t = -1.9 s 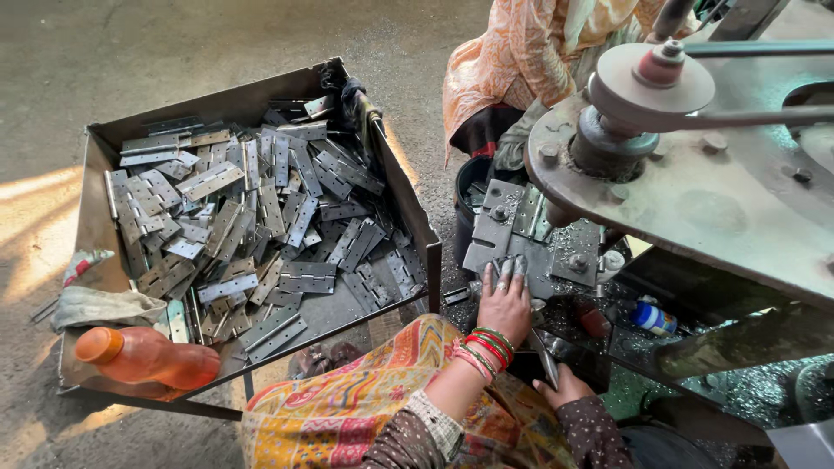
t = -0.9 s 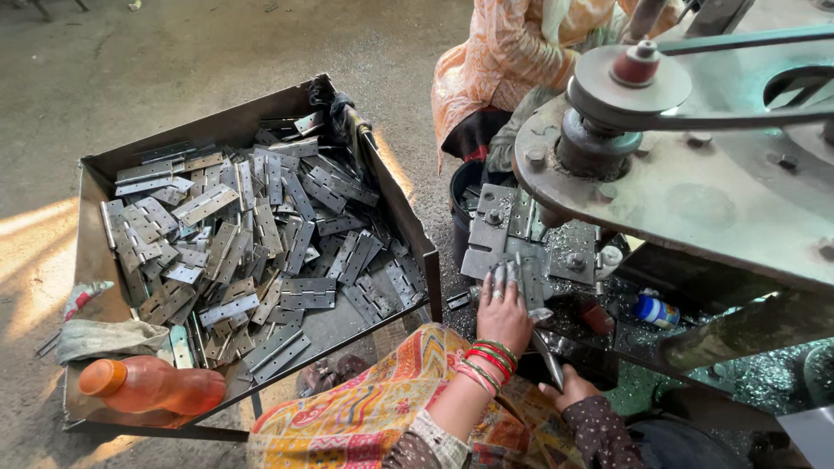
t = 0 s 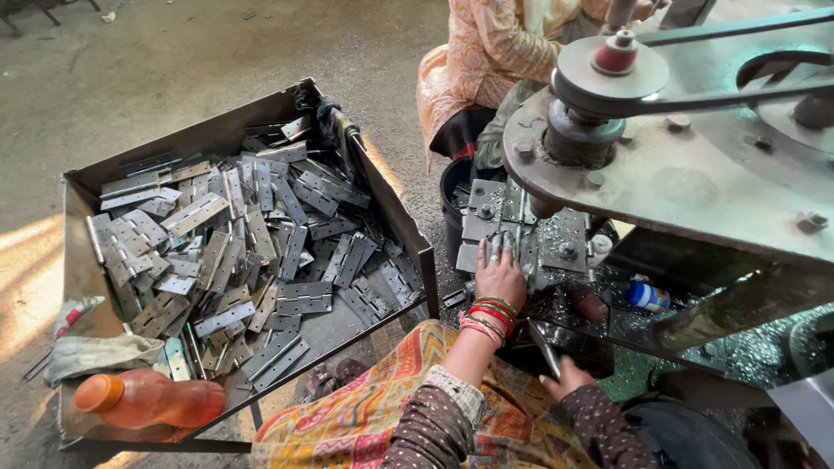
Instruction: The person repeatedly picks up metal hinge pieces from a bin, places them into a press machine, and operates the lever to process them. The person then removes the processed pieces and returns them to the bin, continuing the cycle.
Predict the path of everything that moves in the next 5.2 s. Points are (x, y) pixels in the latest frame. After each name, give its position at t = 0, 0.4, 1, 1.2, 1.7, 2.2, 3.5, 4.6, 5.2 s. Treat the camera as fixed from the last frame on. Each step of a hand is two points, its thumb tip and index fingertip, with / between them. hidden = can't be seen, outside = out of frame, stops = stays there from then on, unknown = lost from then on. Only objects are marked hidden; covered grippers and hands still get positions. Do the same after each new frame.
steel butt hinge: (513, 248) (512, 244) (506, 228) (505, 235) (517, 241) (517, 257) (519, 223) (519, 221) (546, 296)
left hand: (516, 267)/(508, 249) (516, 265)/(509, 253) (493, 238)/(494, 209) (484, 243)/(484, 220) (517, 269)/(509, 257) (521, 285)/(510, 270) (516, 253)/(513, 247) (515, 262)/(512, 257) (523, 280)/(516, 271)
right hand: (540, 374)/(563, 361) (535, 381)/(553, 366) (540, 376)/(564, 367) (538, 376)/(563, 370) (538, 373)/(562, 361) (538, 376)/(562, 364) (536, 379)/(556, 365) (551, 354)/(568, 343) (573, 344)/(592, 333)

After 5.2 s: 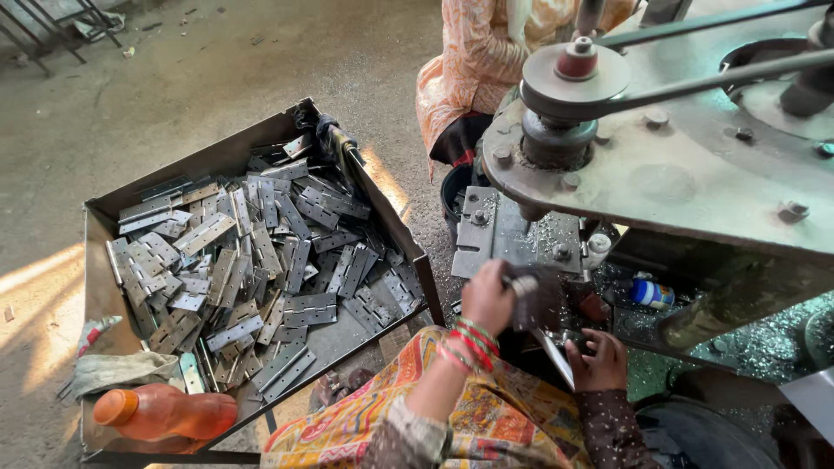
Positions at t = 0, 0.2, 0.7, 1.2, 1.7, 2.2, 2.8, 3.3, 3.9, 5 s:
steel butt hinge: (534, 294) (491, 261) (511, 250) (490, 237) (485, 248) (504, 259) (509, 255) (507, 234) (511, 226) (469, 266)
left hand: (512, 280)/(504, 271) (489, 254)/(476, 245) (502, 270)/(502, 261) (494, 265)/(490, 254) (511, 292)/(495, 261) (508, 291)/(497, 267) (508, 279)/(500, 266) (510, 264)/(499, 250) (509, 257)/(505, 247) (472, 278)/(468, 265)
right hand: (567, 342)/(587, 331) (567, 341)/(585, 330) (565, 342)/(582, 332) (563, 345)/(578, 336) (562, 347)/(576, 338) (560, 348)/(573, 339) (536, 377)/(558, 362) (538, 373)/(561, 354) (536, 374)/(560, 361) (545, 374)/(570, 360)

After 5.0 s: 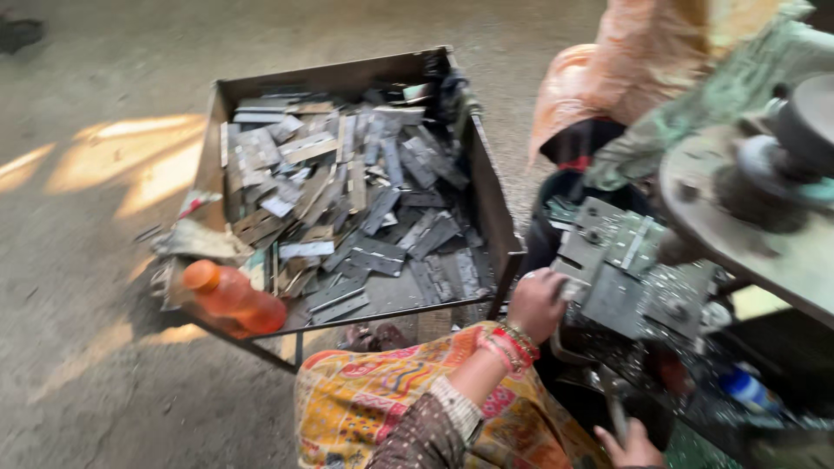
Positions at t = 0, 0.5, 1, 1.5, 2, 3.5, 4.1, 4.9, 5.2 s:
steel butt hinge: (566, 283) (434, 231) stops
steel butt hinge: hidden (406, 230) (408, 231) (467, 261) (620, 294) (620, 270) (618, 267) (625, 253) (623, 250)
metal press lever handle: (616, 414) (618, 388) (618, 388) (607, 399) (605, 399) (597, 396) (595, 405) (607, 389) (590, 407)
left hand: (565, 297)/(564, 281) (424, 241)/(410, 219) (417, 235)/(415, 229) (458, 263)/(453, 252) (615, 340)/(635, 312) (616, 299)/(605, 281) (604, 303)/(597, 292) (611, 284)/(608, 277) (614, 272)/(611, 268)
right hand: (595, 419)/(626, 415) (598, 384)/(627, 379) (587, 393)/(614, 387) (592, 419)/(620, 420) (587, 417)/(617, 422) (586, 417)/(612, 414) (580, 421)/(608, 410) (586, 416)/(616, 418) (579, 417)/(601, 415)

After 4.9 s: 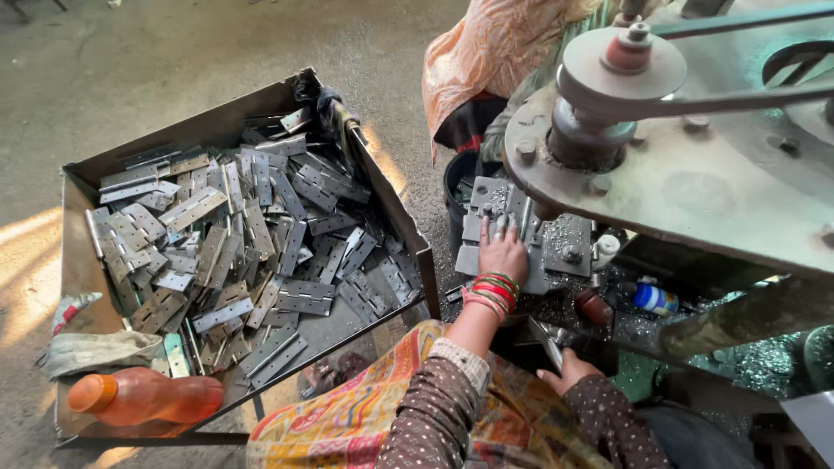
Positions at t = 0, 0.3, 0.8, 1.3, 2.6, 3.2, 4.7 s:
steel butt hinge: (520, 223) (519, 221) (522, 261) (536, 302) (525, 258) (517, 255) (525, 233)
metal press lever handle: (550, 348) (541, 369) (553, 355) (562, 364) (557, 359) (543, 365) (550, 359)
left hand: (518, 254)/(515, 249) (518, 242)/(515, 239) (521, 303)/(517, 284) (515, 283)/(510, 272) (521, 290)/(516, 281) (512, 290)/(506, 282) (528, 257)/(514, 244)
right hand: (540, 379)/(565, 371) (534, 382)/(553, 372) (564, 348)/(581, 337) (572, 352)/(590, 340) (567, 357)/(581, 348) (535, 389)/(560, 368) (542, 380)/(563, 370)

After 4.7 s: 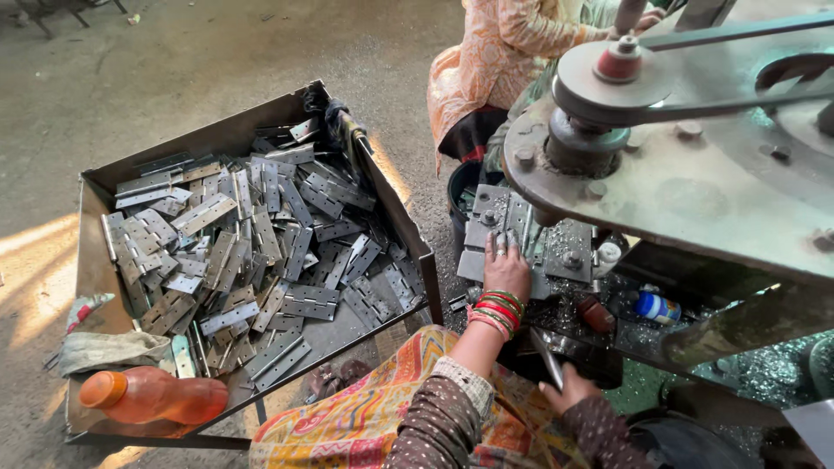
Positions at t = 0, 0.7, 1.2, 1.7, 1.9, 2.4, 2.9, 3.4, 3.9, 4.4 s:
steel butt hinge: (525, 236) (523, 224) (429, 283) (277, 366) stops
steel butt hinge: (310, 301) (310, 301) (310, 301) (310, 301) (307, 299) (373, 279) (524, 265) (524, 264) (523, 269) (524, 245)
left hand: (527, 259)/(514, 246) (518, 249)/(514, 240) (432, 298)/(428, 278) (322, 283)/(328, 276) (320, 286)/(325, 282) (373, 297)/(371, 274) (523, 297)/(506, 269) (524, 286)/(514, 275) (519, 300)/(513, 289) (520, 287)/(515, 276)

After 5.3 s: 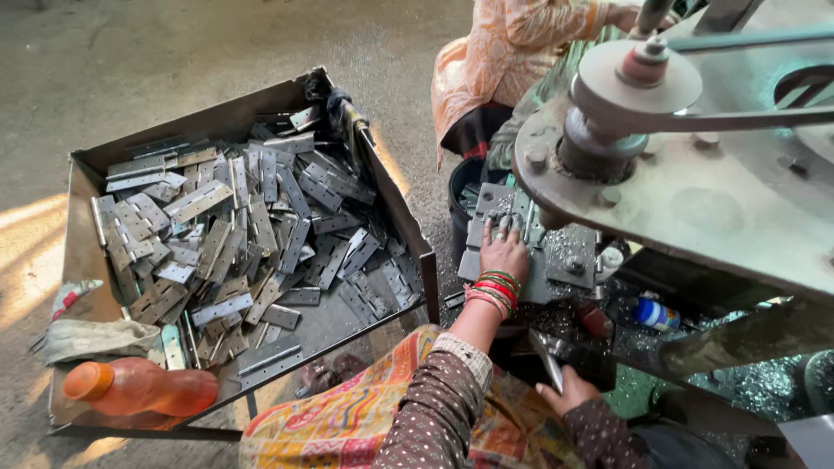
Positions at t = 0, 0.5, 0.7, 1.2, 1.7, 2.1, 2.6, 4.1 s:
steel butt hinge: (524, 224) (525, 227) (522, 271) (531, 311) (481, 252) (488, 249) (525, 268) (528, 241)
left hand: (522, 248)/(519, 238) (519, 262)/(517, 251) (518, 310)/(515, 291) (502, 285)/(498, 277) (522, 270)/(521, 259) (481, 257)/(476, 232) (522, 300)/(516, 280) (523, 266)/(519, 256)
right hand: (538, 383)/(563, 377) (542, 379)/(564, 369) (545, 364)/(564, 350) (555, 365)/(572, 354) (555, 363)/(572, 348) (557, 365)/(573, 352) (555, 367)/(569, 355) (534, 384)/(560, 374)

